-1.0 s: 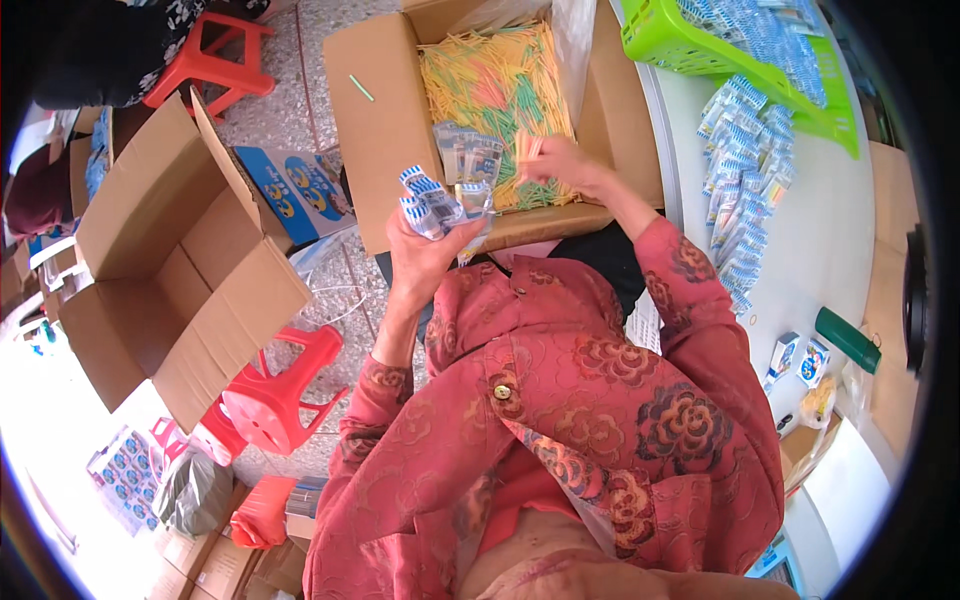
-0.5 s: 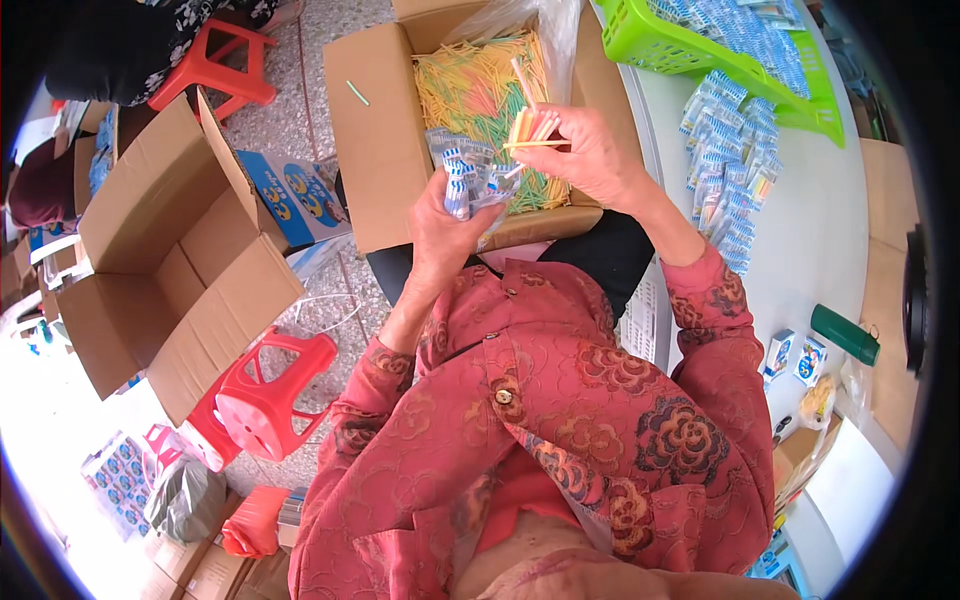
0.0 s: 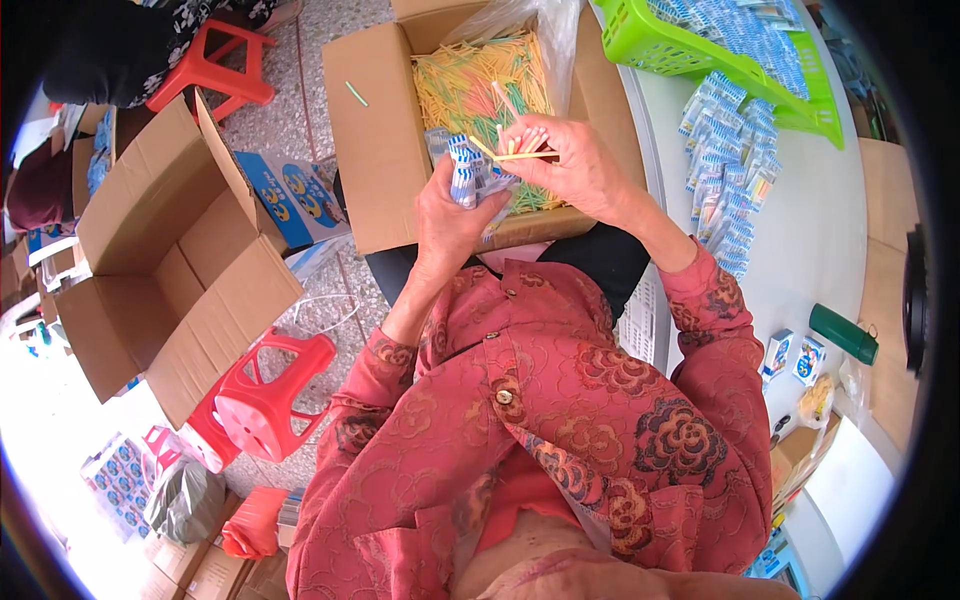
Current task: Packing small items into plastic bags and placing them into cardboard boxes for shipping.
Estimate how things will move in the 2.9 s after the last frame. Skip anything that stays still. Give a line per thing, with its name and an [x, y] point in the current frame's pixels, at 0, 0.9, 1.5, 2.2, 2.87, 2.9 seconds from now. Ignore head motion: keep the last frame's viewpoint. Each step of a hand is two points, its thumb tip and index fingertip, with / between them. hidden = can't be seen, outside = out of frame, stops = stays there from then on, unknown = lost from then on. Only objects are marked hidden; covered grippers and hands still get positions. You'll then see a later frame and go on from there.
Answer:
bunch of blue-and-white printed plastic bags: [470, 169] [468, 153] [430, 160] [419, 172] [446, 175] [447, 175]
bunch of colored sticks: [513, 141] [503, 140] [467, 142] [452, 161] [479, 164] [481, 164]
left hand: [504, 194]/[482, 166] [509, 177]/[487, 149] [475, 182]/[454, 154] [453, 193]/[431, 179] [482, 194]/[465, 171] [484, 195]/[465, 168]
right hand: [508, 167]/[511, 153] [523, 132]/[501, 118] [503, 108]/[497, 106] [486, 148]/[500, 148] [517, 137]/[513, 129] [515, 142]/[511, 134]

